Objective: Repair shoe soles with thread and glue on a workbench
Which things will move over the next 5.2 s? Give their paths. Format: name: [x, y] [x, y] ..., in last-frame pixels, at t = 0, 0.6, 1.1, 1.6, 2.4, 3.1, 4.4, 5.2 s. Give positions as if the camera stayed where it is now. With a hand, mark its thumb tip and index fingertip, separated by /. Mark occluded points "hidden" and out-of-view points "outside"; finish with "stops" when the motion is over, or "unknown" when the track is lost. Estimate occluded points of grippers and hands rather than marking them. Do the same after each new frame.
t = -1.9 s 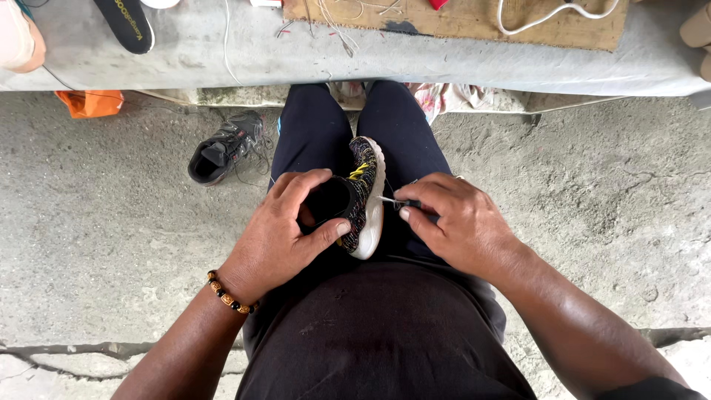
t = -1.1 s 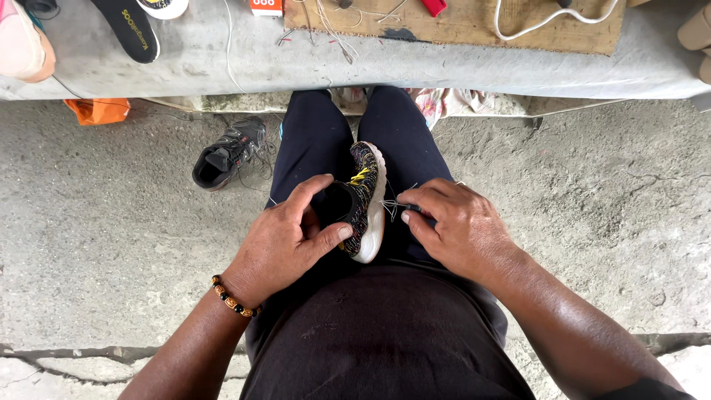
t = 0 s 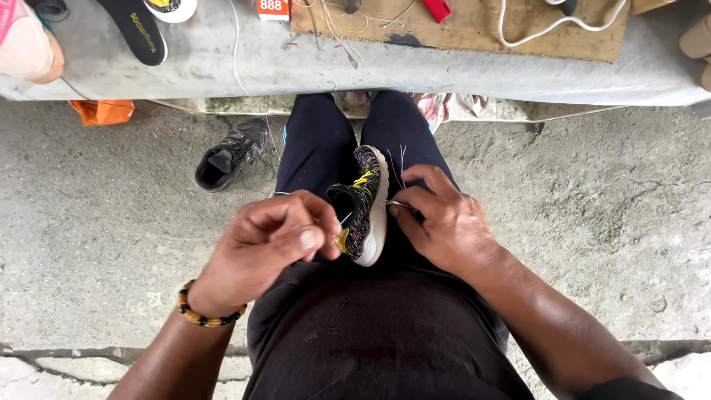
black knit sneaker with yellow laces: [364, 206] [363, 205] [364, 206] [366, 188] [366, 192] [364, 191] [375, 203] [376, 203]
stitching awl with red and black handle: [413, 209] [405, 218] [409, 214] [413, 212] [402, 210] [389, 206] [409, 204] [419, 206]
white stitching thread: [345, 219] [332, 209] [330, 199] [396, 195] [394, 193] hidden [335, 208] [404, 180]
left hand: [320, 236]/[295, 258] [331, 225]/[330, 204] [300, 195]/[280, 205] [367, 221]/[363, 214] [366, 224]/[366, 221] [365, 223]/[358, 227] [299, 217]/[302, 209] [356, 216]/[371, 208]
right hand: [398, 209]/[396, 202] [366, 226]/[399, 221] [377, 228]/[400, 219] [423, 218]/[408, 196] [403, 213]/[386, 196] [392, 214]/[381, 210] [404, 212]/[403, 201] [391, 210]/[421, 206]

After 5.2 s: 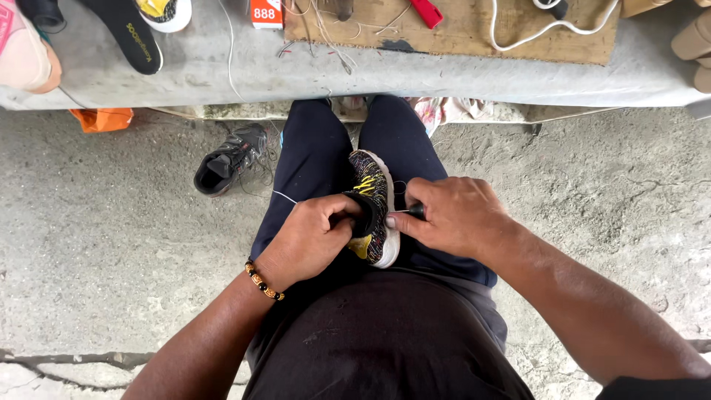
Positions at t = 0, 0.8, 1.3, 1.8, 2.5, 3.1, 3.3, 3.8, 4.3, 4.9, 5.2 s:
stitching awl with red and black handle: [414, 210] [413, 217] [409, 200] [413, 208] [420, 207] [407, 213] [413, 208] [434, 205] [439, 202] [459, 215] [413, 216]
white stitching thread: [400, 184] [399, 186] [319, 196] [396, 207] [396, 183] [392, 183] [393, 197] [405, 199] [405, 197] [403, 203] [349, 233]
left hand: [353, 221]/[368, 213] [348, 213]/[350, 195] [293, 192]/[288, 165] [369, 222]/[375, 190] [393, 197]/[391, 198] [386, 196]/[384, 194] [383, 193]/[381, 193] [395, 198]/[393, 193] [392, 201]/[390, 198] [337, 215]/[330, 212] [321, 240]/[308, 260]
right hand: [387, 215]/[417, 210] [376, 239]/[400, 211] [410, 205]/[404, 194] [416, 214]/[409, 202] [424, 212]/[414, 200] [404, 217]/[399, 203] [408, 214]/[405, 199] [430, 205]/[422, 189] [416, 199]/[412, 178] [454, 197]/[445, 202] [387, 223]/[397, 203]

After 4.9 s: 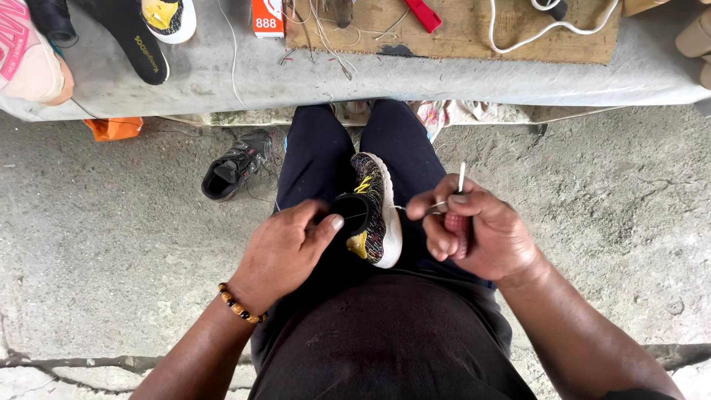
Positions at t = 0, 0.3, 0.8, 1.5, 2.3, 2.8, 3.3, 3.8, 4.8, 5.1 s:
black knit sneaker with yellow laces: [373, 210] [371, 212] [370, 214] [369, 212] [374, 199] [375, 192] [377, 190] [373, 186] [358, 184] [358, 185]
stitching awl with red and black handle: [458, 220] [413, 221] [412, 224] [443, 211] [422, 200] [401, 66] outside outside stops
red utility knife: [422, 13] [422, 13] [422, 13] [422, 13] [422, 13] [422, 13] [422, 13] outside [400, 163] [379, 161]
white stitching thread: [402, 208] [348, 238] [340, 214] [328, 211] hidden hidden hidden hidden [378, 210] [377, 209]
left hand: [337, 220]/[331, 217] [320, 245]/[307, 266] [313, 215]/[289, 221] [330, 224]/[325, 175] [362, 193]/[358, 173] [368, 188]/[360, 168] [368, 186]/[361, 169] [374, 207]/[366, 162] [369, 222]/[373, 225] [368, 221]/[373, 225]
right hand: [452, 202]/[443, 207] [387, 228]/[398, 208] [376, 239]/[415, 235] [408, 210]/[414, 196] [392, 220]/[399, 175] [388, 77]/[389, 44] outside [411, 19]/outside [441, 174]/[418, 156] [418, 171]/[400, 163]

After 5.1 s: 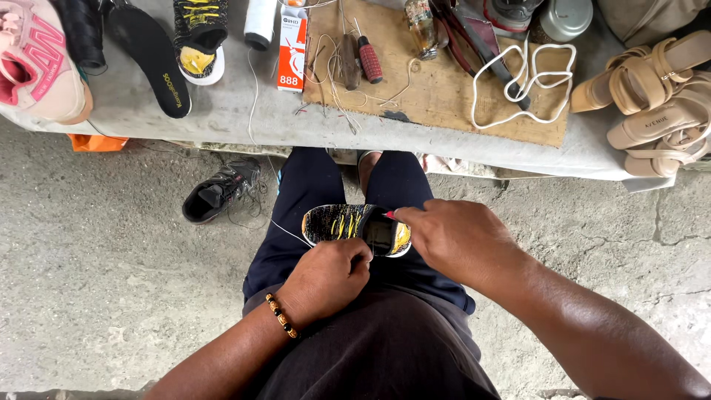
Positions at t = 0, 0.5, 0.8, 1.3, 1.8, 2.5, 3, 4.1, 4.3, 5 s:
black knit sneaker with yellow laces: [357, 228] [356, 228] [356, 228] [358, 230] [359, 241] [356, 240] [355, 244] [353, 245] [350, 243] [362, 265]
red utility knife: [390, 216] [389, 213] [389, 213] [387, 219] [386, 238] [386, 240] [386, 242] hidden hidden [436, 236]
white stitching thread: [372, 251] [370, 249] [370, 249] [371, 252] [389, 217] [389, 216] [387, 219] [384, 219] [383, 221] [379, 214]
left hand: [364, 262]/[367, 265] [363, 264]/[366, 265] [362, 263]/[364, 264] [361, 257]/[369, 258] [366, 266]/[376, 269] [364, 266]/[375, 263] [351, 268]/[364, 261] [347, 268]/[357, 262] [350, 265]/[362, 261] [364, 232]/[358, 221]
right hand: [415, 223]/[397, 214] [410, 215]/[399, 212] [410, 214]/[399, 211] [407, 219]/[396, 218] [405, 239]/[389, 236] [395, 244]/[383, 236] [406, 251]/[399, 246] [387, 252]/[383, 252] [395, 253]/[386, 248] [448, 252]/[434, 243]

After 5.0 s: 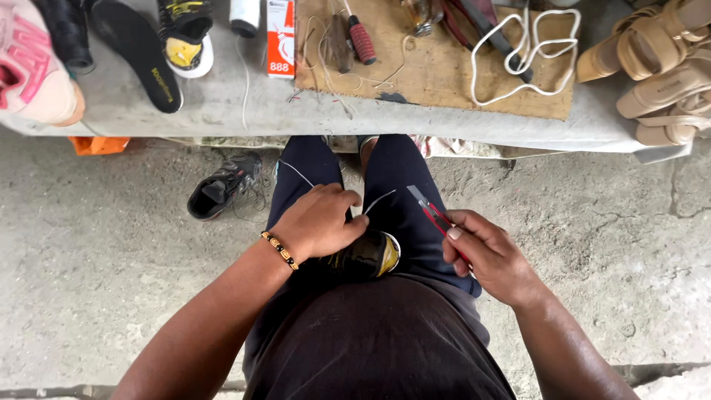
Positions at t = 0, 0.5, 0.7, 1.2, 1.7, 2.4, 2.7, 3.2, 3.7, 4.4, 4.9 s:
black knit sneaker with yellow laces: [364, 251] [370, 248] [370, 249] [367, 245] [366, 220] [369, 220] [366, 221] [364, 223] [366, 223] [367, 218] [364, 213]
red utility knife: [437, 217] [437, 215] [436, 222] [418, 222] [412, 189] [412, 213] [401, 225] [393, 222] [400, 226] [426, 147] [381, 34]
white stitching thread: [379, 199] hidden hidden hidden hidden hidden hidden hidden hidden hidden [366, 178]
left hand: [364, 217]/[358, 207] [398, 225]/[375, 218] [388, 225]/[372, 226] [370, 224]/[370, 230] [363, 188]/[354, 189] [369, 190]/[358, 192] [371, 191]/[360, 193] [371, 195]/[360, 197] [372, 198]/[363, 200] [369, 173]/[362, 177] [358, 166]/[357, 175]
right hand: [451, 232]/[436, 225] [451, 230]/[441, 221] [445, 239]/[436, 227] [399, 248]/[414, 225] [400, 214]/[407, 199] [422, 227]/[416, 205] [415, 239]/[402, 214] [410, 238]/[397, 213] [416, 239]/[401, 214] [430, 158]/[431, 147] [388, 46]/[385, 29]

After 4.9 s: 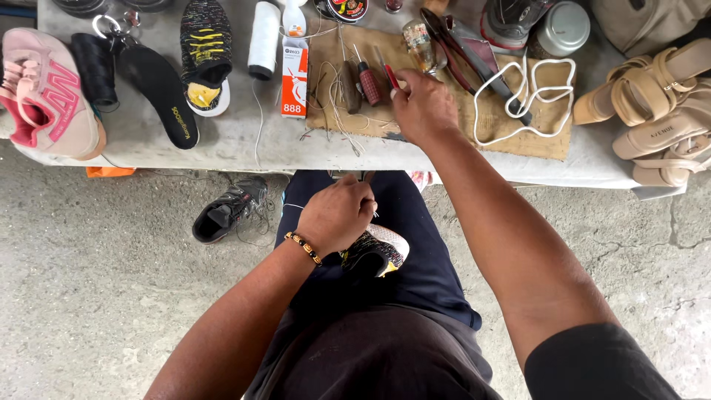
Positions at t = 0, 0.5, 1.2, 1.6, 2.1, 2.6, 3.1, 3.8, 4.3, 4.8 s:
black knit sneaker with yellow laces: [372, 247] [370, 243] [393, 261] [375, 267] [376, 246] [426, 251] [419, 251] [459, 251] [472, 250] [444, 246]
red utility knife: [391, 78] [405, 88] stops
white stitching thread: [374, 212] [373, 189] hidden hidden hidden hidden hidden hidden hidden hidden
left hand: [367, 201]/[366, 209] [367, 185]/[368, 187] [380, 215]/[407, 209] [330, 192]/[376, 205] [330, 188]/[367, 188] [409, 229]/[437, 205] [379, 207]/[425, 205] [443, 301]/[444, 240] [428, 274]/[407, 262] [401, 254]/[397, 238]
right hand: [398, 89]/[395, 73] [367, 270]/[382, 211] [406, 275]/[408, 241] [417, 270]/[405, 238] [412, 269]/[433, 248] [462, 268]/[418, 264] [457, 283]/[435, 308] [473, 279]/[438, 287] [467, 282]/[446, 252] [452, 278]/[421, 257]

